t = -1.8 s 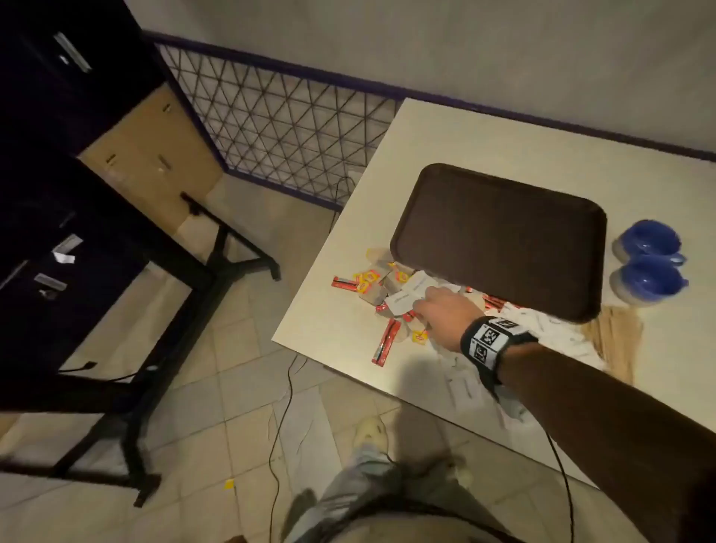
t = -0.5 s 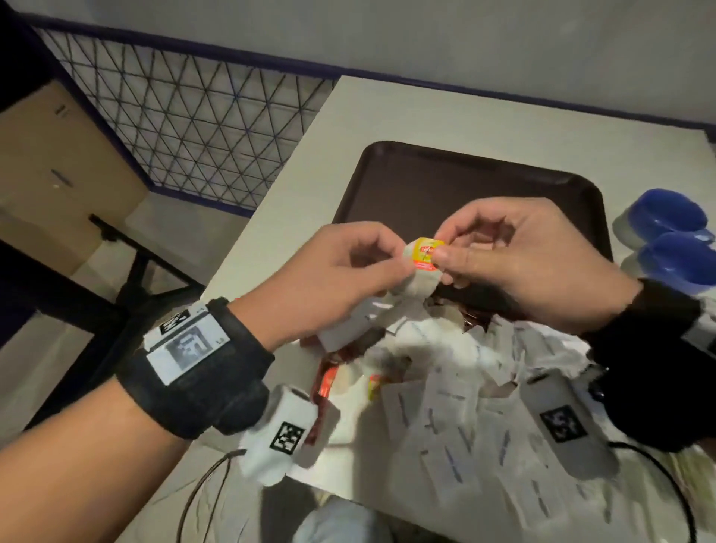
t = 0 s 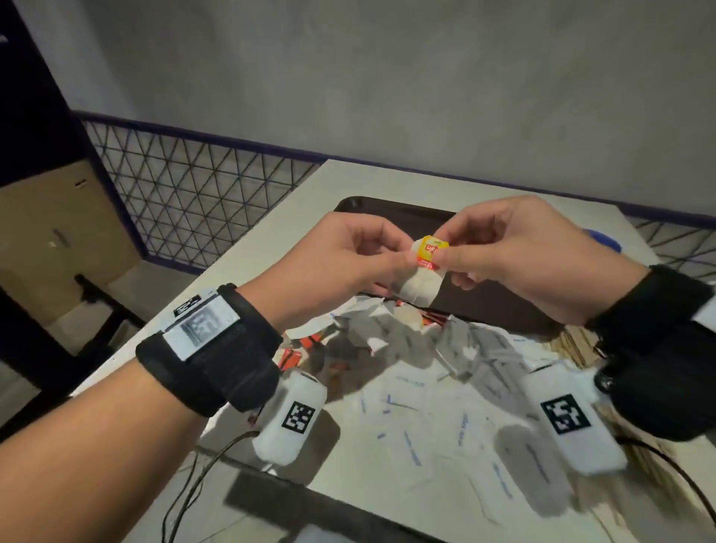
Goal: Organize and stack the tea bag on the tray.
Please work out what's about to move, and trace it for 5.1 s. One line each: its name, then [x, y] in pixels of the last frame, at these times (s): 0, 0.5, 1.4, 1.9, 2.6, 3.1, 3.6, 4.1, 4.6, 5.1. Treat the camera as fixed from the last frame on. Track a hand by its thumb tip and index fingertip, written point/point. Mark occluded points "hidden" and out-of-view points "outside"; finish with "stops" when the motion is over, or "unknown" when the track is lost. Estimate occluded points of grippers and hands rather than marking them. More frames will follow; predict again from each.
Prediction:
tea bag with yellow tag: [424, 272] [408, 253] [364, 203] stops
pair of tea bags with yellow tags: hidden hidden hidden [249, 291] [249, 294] [220, 308] [231, 298] [304, 215] stops
left hand: [415, 261]/[414, 261] [387, 245]/[389, 240] [273, 203]/[272, 208] [259, 196]/[257, 205] [231, 178]/[240, 190] [189, 165]/[206, 176] [208, 172]/[226, 186] [306, 227]/[319, 225] [293, 211]/[315, 217] [292, 205]/[320, 220]
right hand: [426, 259]/[429, 255] [393, 237]/[409, 238] [363, 198]/[364, 195] [294, 216]/[296, 211] [265, 289]/[266, 279] [246, 314]/[227, 302] [240, 313]/[247, 306] [313, 214]/[318, 205] [317, 219]/[316, 208] [306, 209]/[311, 192]

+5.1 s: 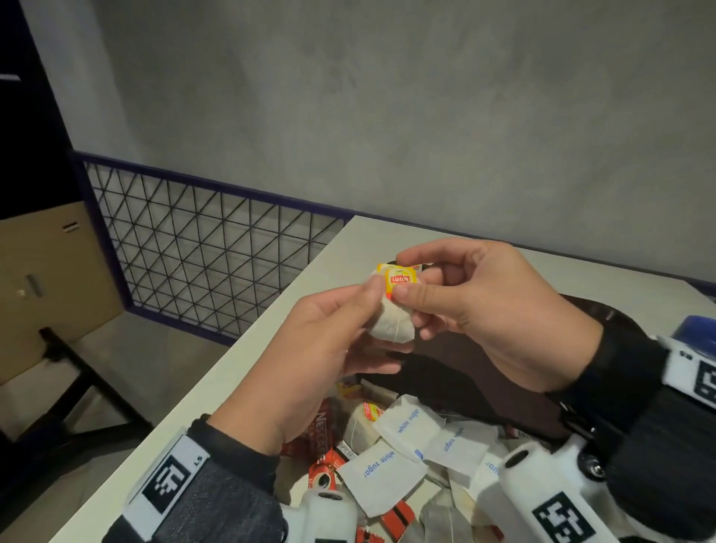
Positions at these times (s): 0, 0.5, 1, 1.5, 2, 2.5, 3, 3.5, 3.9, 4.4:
pair of tea bags with yellow tags: [393, 303] [407, 255] [408, 279] [419, 291] [419, 291] [410, 281] [406, 283] [402, 276] stops
left hand: [377, 286]/[407, 306] [375, 303]/[387, 308] [377, 310]/[384, 322] [378, 349]/[380, 358] [400, 404]/[393, 377] [384, 373]/[383, 380] [394, 375]/[379, 370] [396, 371]/[385, 364] [393, 370]/[383, 365] [374, 381]/[364, 388]
right hand: [395, 292]/[395, 265] [408, 251]/[413, 247] [412, 276]/[417, 277] [446, 324]/[454, 329] [514, 386]/[519, 393] [419, 284]/[439, 288] [400, 294]/[405, 287] [400, 291]/[407, 278] [396, 282]/[405, 273] [388, 321]/[395, 325]

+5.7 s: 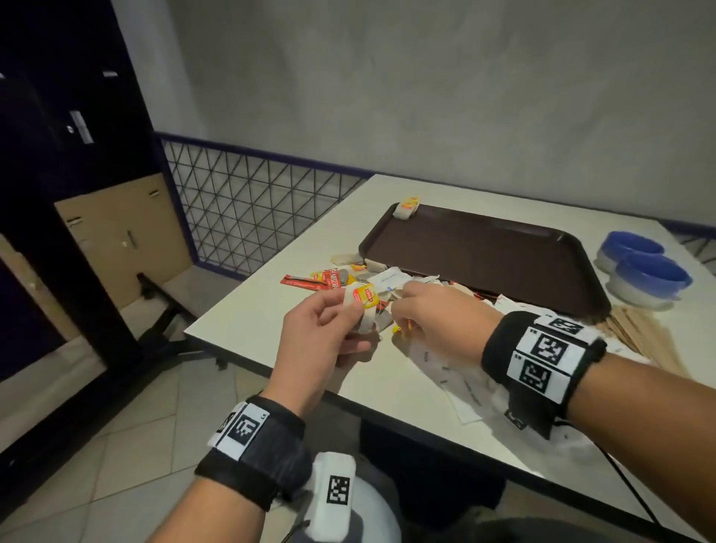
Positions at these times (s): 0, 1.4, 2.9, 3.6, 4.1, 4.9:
tea bag with yellow tag: [361, 307] [400, 334] [402, 347] [404, 344] [401, 346] [401, 357]
tea bag with yellow tag: [398, 328] [434, 373] [429, 373] [432, 368] [422, 380] [422, 377]
left hand: [360, 303]/[362, 295] [400, 324]/[404, 329] [401, 335]/[400, 349] [401, 333]/[407, 342] [401, 337]/[404, 355] [395, 335]/[414, 350]
right hand: [403, 328]/[402, 330] [427, 350]/[415, 355] [420, 340]/[416, 343] [409, 350]/[409, 345] [414, 352]/[409, 351] [419, 349]/[414, 340]

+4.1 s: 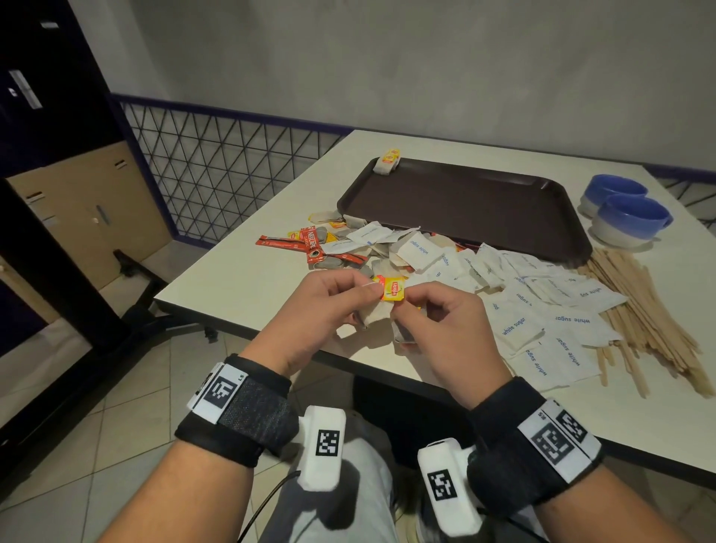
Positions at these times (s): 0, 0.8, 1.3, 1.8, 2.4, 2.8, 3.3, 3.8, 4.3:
tea bag with yellow tag: [380, 297] [380, 308] [382, 308] [387, 303] [387, 307] [387, 310] [383, 312] [369, 294] [377, 303]
tea bag with yellow tag: [403, 329] [403, 327] [408, 328] [411, 328] [412, 329] [413, 328] [409, 326] [410, 308] [394, 312]
left hand: [380, 287]/[383, 305] [374, 286]/[393, 299] [383, 306]/[392, 287] [389, 323]/[372, 304] [378, 310]/[382, 308] [380, 311]/[383, 311] [384, 305]/[380, 293] [362, 283]/[368, 275] [382, 297]/[392, 288]
right hand: [394, 302]/[388, 301] [399, 299]/[393, 290] [400, 300]/[396, 304] [398, 302]/[397, 309] [400, 303]/[397, 304] [399, 305]/[398, 307] [392, 303]/[394, 304] [413, 296]/[411, 277] [402, 301]/[410, 275]

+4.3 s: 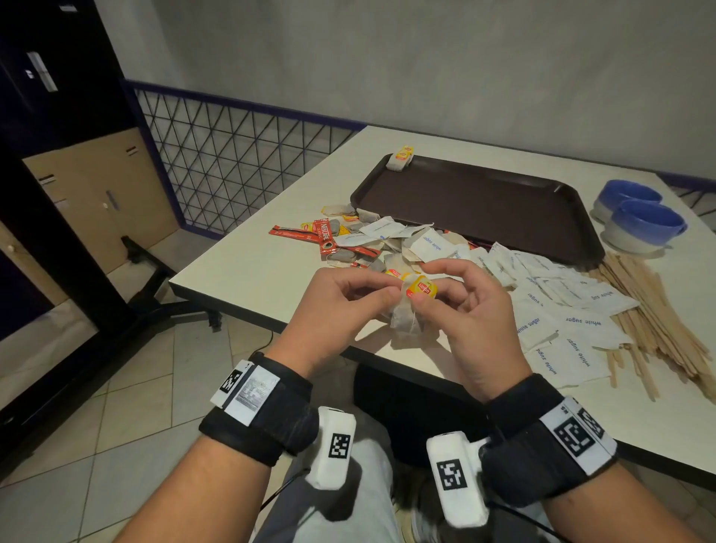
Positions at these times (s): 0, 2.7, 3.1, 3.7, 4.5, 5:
tea bag with yellow tag: [394, 293] hidden hidden [395, 160] stops
tea bag with yellow tag: [411, 303] hidden hidden [392, 164] stops
bunch of white sugar packets: hidden [403, 237] [403, 237] [403, 237] [501, 251] hidden

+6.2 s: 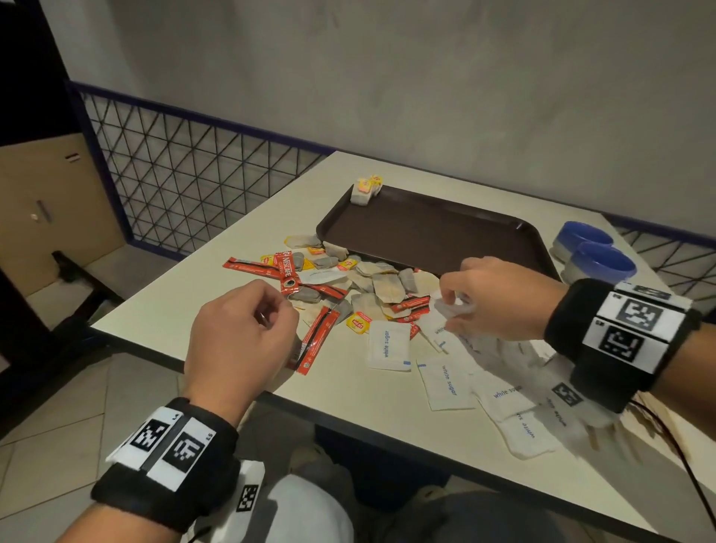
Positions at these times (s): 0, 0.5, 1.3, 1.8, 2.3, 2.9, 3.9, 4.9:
tea bag with yellow tag: [424, 283] [428, 282] [426, 265] [394, 358] [382, 348] [379, 340] [397, 352] [374, 342]
tea bag with yellow tag: hidden hidden [430, 246] [407, 348] [414, 339] [430, 369] [398, 396] [383, 348]
left hand: [283, 301]/[286, 313] [282, 302]/[285, 314] [285, 300]/[289, 310] [396, 349]/[396, 327] [384, 343]/[381, 317] [367, 331]/[369, 313] [384, 336]/[393, 333] [363, 314]/[376, 318]
right hand: [439, 326]/[446, 307] [433, 298]/[441, 284] [437, 246]/[429, 249] [399, 344]/[388, 348] [422, 339]/[413, 336] [438, 356]/[442, 370] [411, 383]/[408, 384] [402, 337]/[394, 331]

